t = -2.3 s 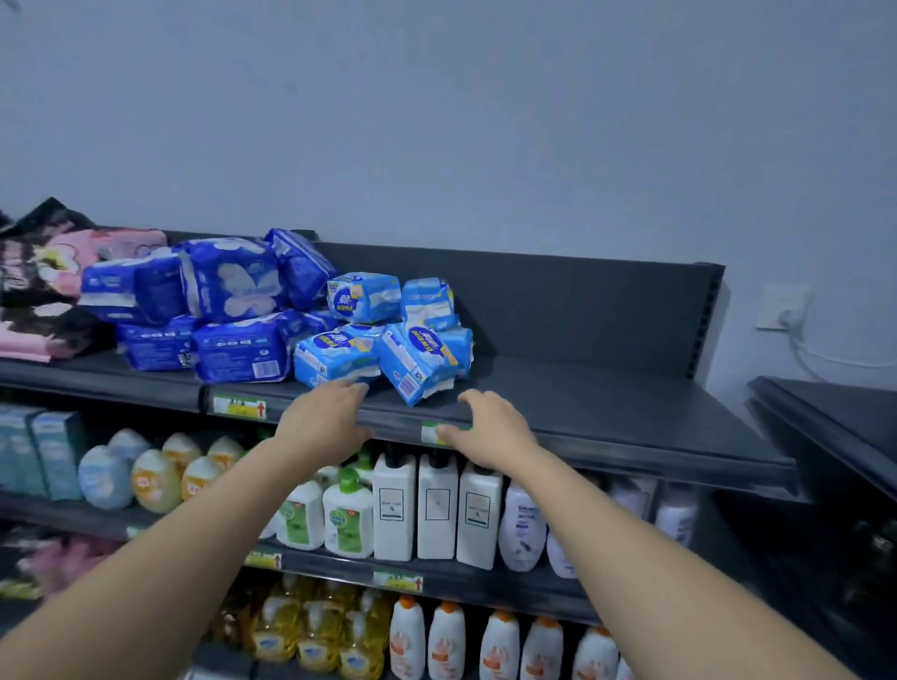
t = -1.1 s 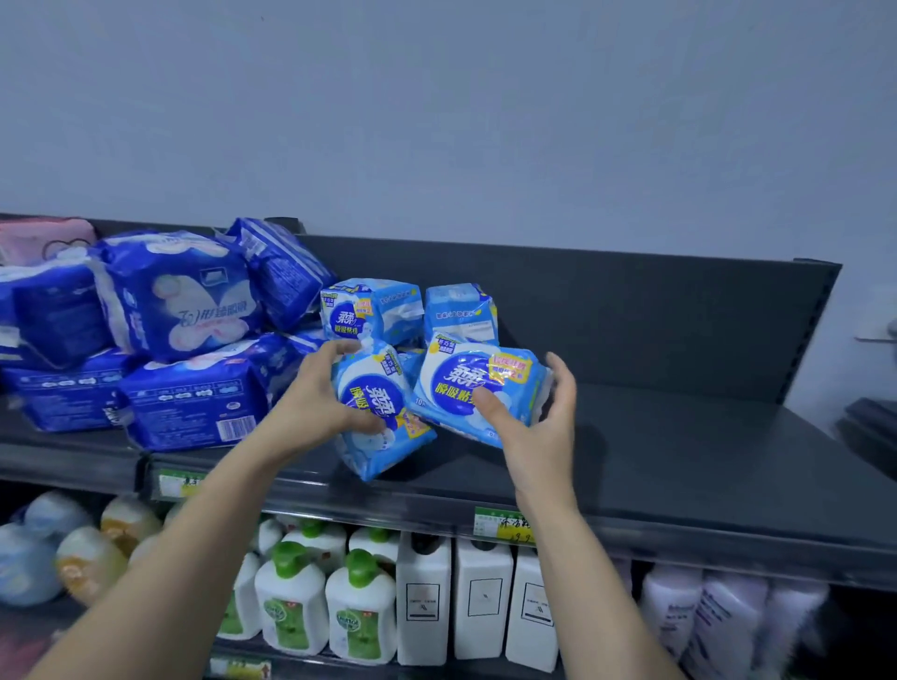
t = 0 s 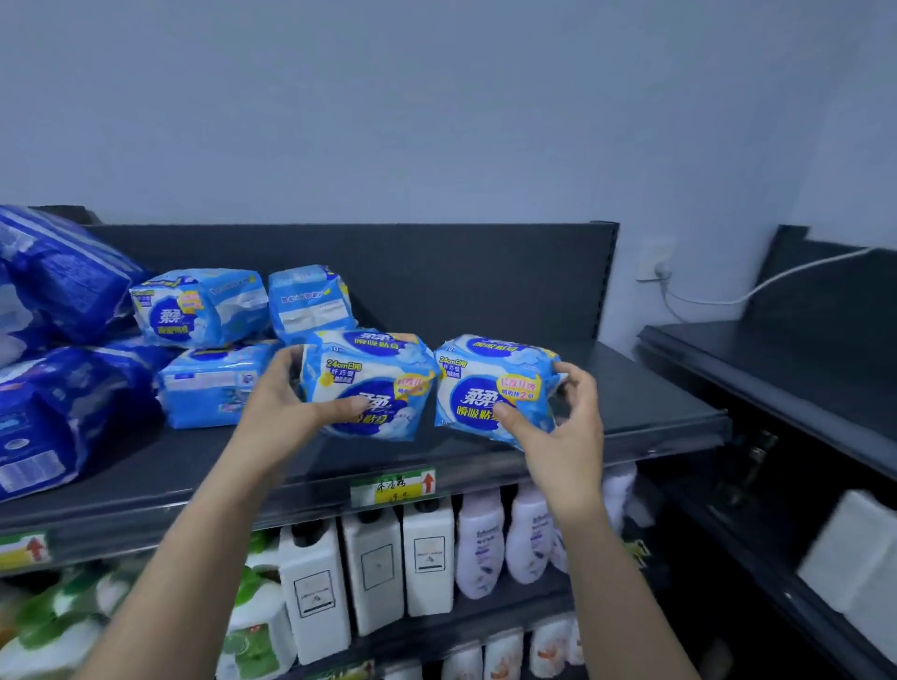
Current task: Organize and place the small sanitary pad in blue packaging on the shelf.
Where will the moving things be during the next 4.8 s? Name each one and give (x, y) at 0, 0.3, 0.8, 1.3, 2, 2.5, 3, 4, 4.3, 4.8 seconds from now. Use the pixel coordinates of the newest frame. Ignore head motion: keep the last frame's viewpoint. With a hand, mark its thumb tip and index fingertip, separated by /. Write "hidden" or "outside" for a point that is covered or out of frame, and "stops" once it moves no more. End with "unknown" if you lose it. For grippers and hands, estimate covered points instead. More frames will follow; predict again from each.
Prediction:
small light-blue sanitary pad pack: (369, 384) (559, 409) outside hidden hidden hidden hidden hidden hidden hidden
small light-blue sanitary pad pack: (496, 388) (697, 426) outside hidden hidden hidden hidden hidden hidden hidden
left hand: (378, 408)/(336, 357) (551, 428)/(507, 379) outside outside unknown
right hand: (494, 412)/(543, 367) (686, 441)/(748, 408) outside unknown

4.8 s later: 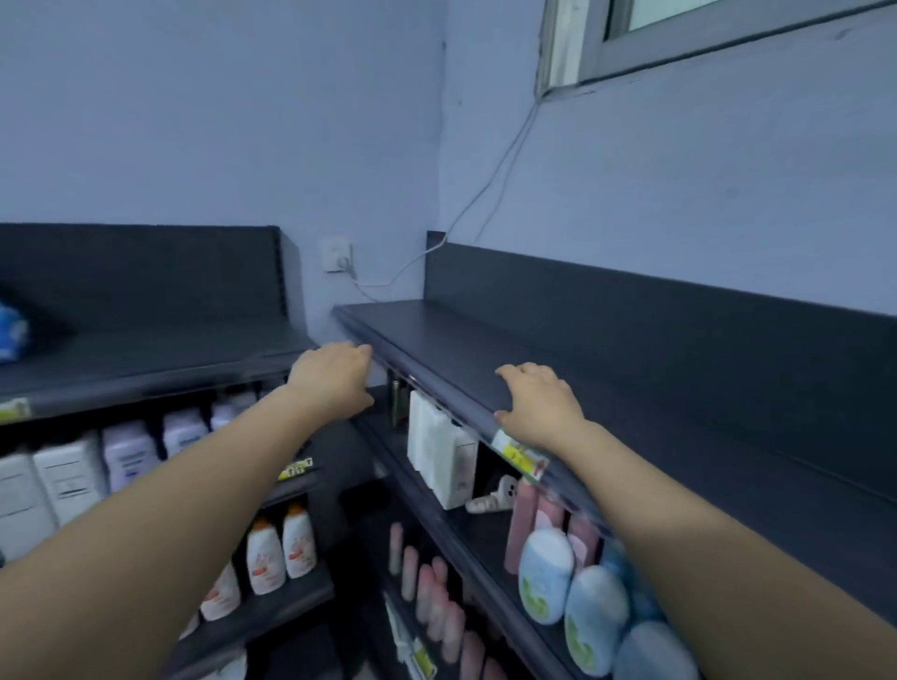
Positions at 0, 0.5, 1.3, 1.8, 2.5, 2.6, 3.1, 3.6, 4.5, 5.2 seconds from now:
small light-blue sanitary pad pack: hidden outside outside outside outside outside outside outside outside (94, 301)
small light-blue sanitary pad pack: hidden outside outside outside outside outside outside outside outside (170, 305)
left hand: (370, 391)/(362, 363) (88, 384)/(75, 356) outside outside outside outside outside outside outside (109, 296)/(109, 290)
right hand: (496, 409)/(500, 369) (233, 388)/(246, 354) outside/(1, 324) outside outside outside outside outside outside/(17, 248) (163, 315)/(221, 283)

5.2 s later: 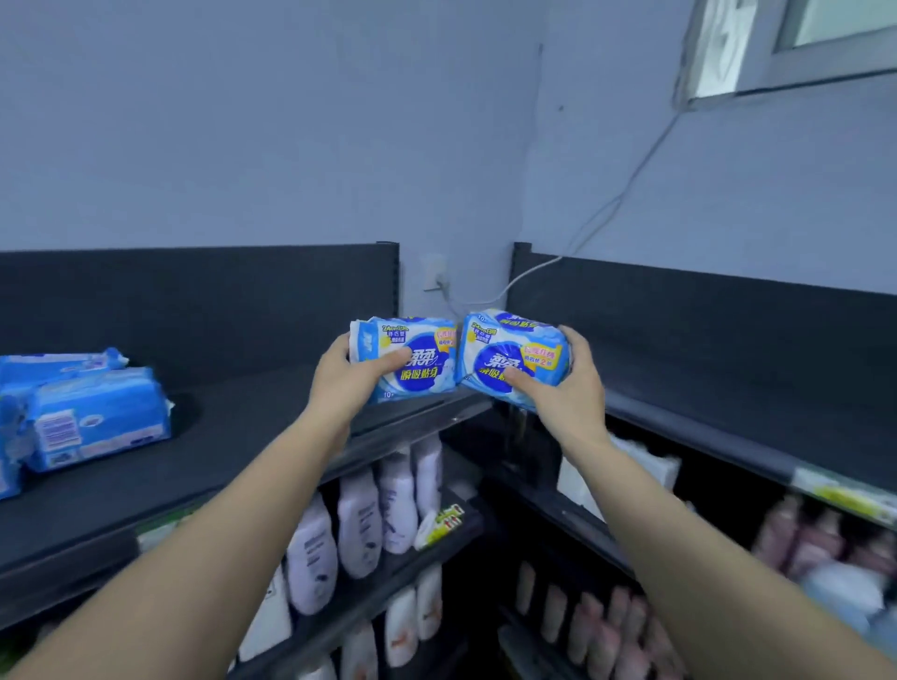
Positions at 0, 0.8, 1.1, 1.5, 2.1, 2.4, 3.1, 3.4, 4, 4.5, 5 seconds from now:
small light-blue sanitary pad pack: (404, 358) outside outside outside outside outside outside outside hidden hidden hidden
small light-blue sanitary pad pack: (513, 359) outside outside outside outside outside outside outside hidden hidden hidden
left hand: (409, 349)/(389, 339) outside outside outside outside outside outside outside (864, 642)/(810, 595) outside/(365, 644) outside/(52, 631)
right hand: (499, 371)/(548, 326) outside outside outside outside outside outside outside outside (609, 574)/(569, 507) (331, 528)/(316, 470)

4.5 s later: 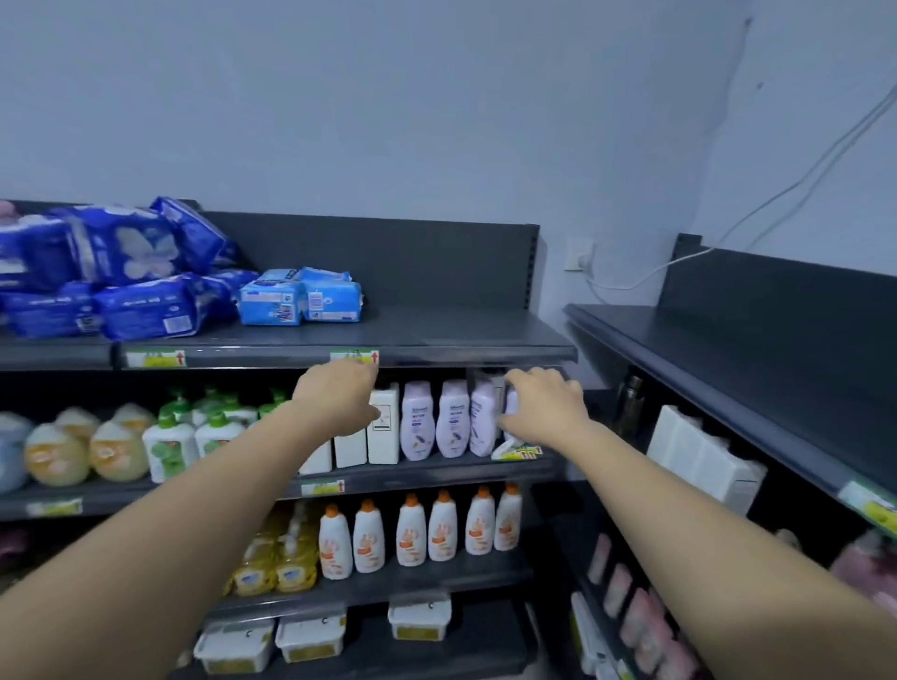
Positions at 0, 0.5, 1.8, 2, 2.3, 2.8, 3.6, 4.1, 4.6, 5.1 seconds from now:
small light-blue sanitary pad pack: (271, 301) (271, 301) (275, 299) (271, 300) (270, 300) (267, 304) (306, 293) (407, 306) (592, 357) outside
small light-blue sanitary pad pack: (332, 300) (332, 300) (328, 301) (325, 305) (341, 296) (326, 307) (376, 295) (475, 306) (721, 374) outside
left hand: (381, 405)/(368, 379) (295, 367)/(285, 346) (276, 291)/(264, 284) (280, 300)/(235, 268) (282, 305)/(246, 291) (282, 301)/(255, 297) (313, 293)/(296, 289) (412, 308)/(400, 298) (600, 359)/(584, 345) outside
right hand: (506, 413)/(508, 380) (388, 357)/(393, 333) (325, 292)/(351, 267) (320, 305)/(345, 287) (324, 285)/(355, 268) (321, 298)/(331, 301) (379, 304)/(395, 302) (480, 318)/(497, 319) (728, 386)/(773, 400) outside

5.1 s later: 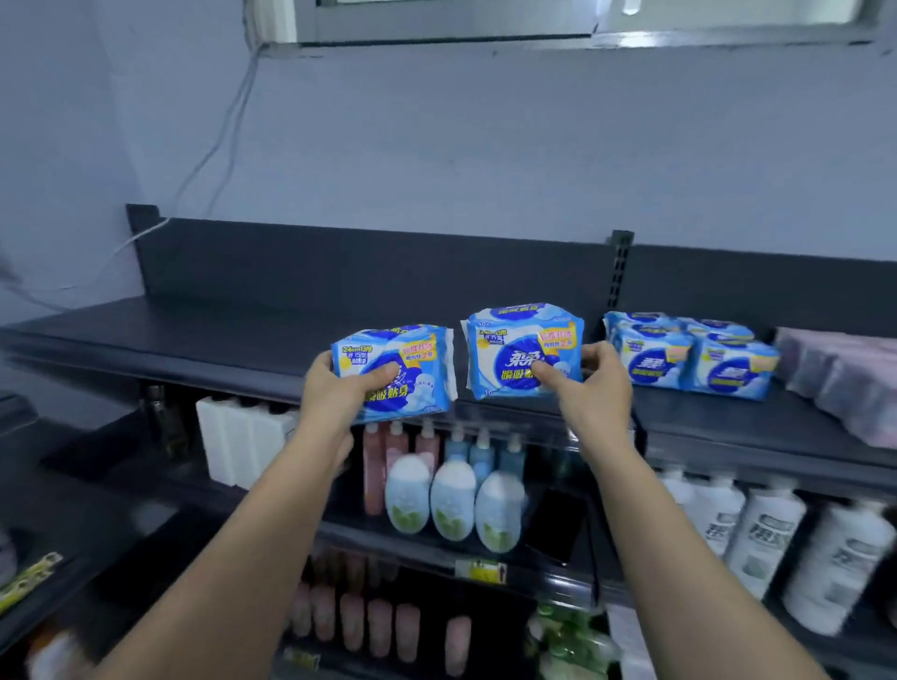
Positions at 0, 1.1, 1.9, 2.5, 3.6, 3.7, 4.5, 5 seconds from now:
small light-blue sanitary pad pack: (394, 373) (653, 374) (667, 379) stops
small light-blue sanitary pad pack: (523, 352) (743, 389) (761, 390) stops
left hand: (398, 371)/(367, 355) (660, 394)/(626, 351) (662, 405)/(618, 367) (483, 502)/(442, 466) unknown
right hand: (531, 361)/(565, 358) (760, 408)/(780, 390) (763, 391)/(783, 344) (584, 457)/(569, 403) outside outside unknown

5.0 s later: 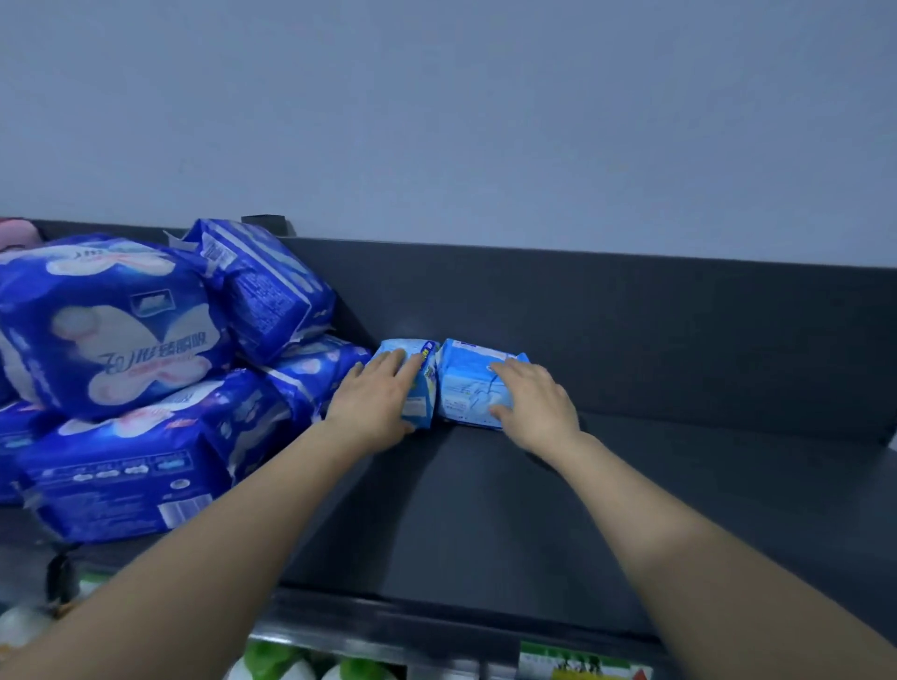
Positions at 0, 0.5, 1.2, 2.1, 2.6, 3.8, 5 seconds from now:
small light-blue sanitary pad pack: (408, 379) (415, 374) (415, 380) (415, 390) (589, 394) hidden hidden
small light-blue sanitary pad pack: (478, 384) (511, 391) (489, 456) (507, 415) (729, 435) hidden hidden
left hand: (414, 423)/(418, 344) (428, 365)/(409, 316) (425, 368)/(386, 322) (434, 385)/(401, 334) (605, 396)/(573, 342) unknown
right hand: (493, 400)/(494, 357) (541, 383)/(532, 382) (514, 497)/(491, 456) (500, 426)/(559, 364) (721, 441)/(779, 417) unknown

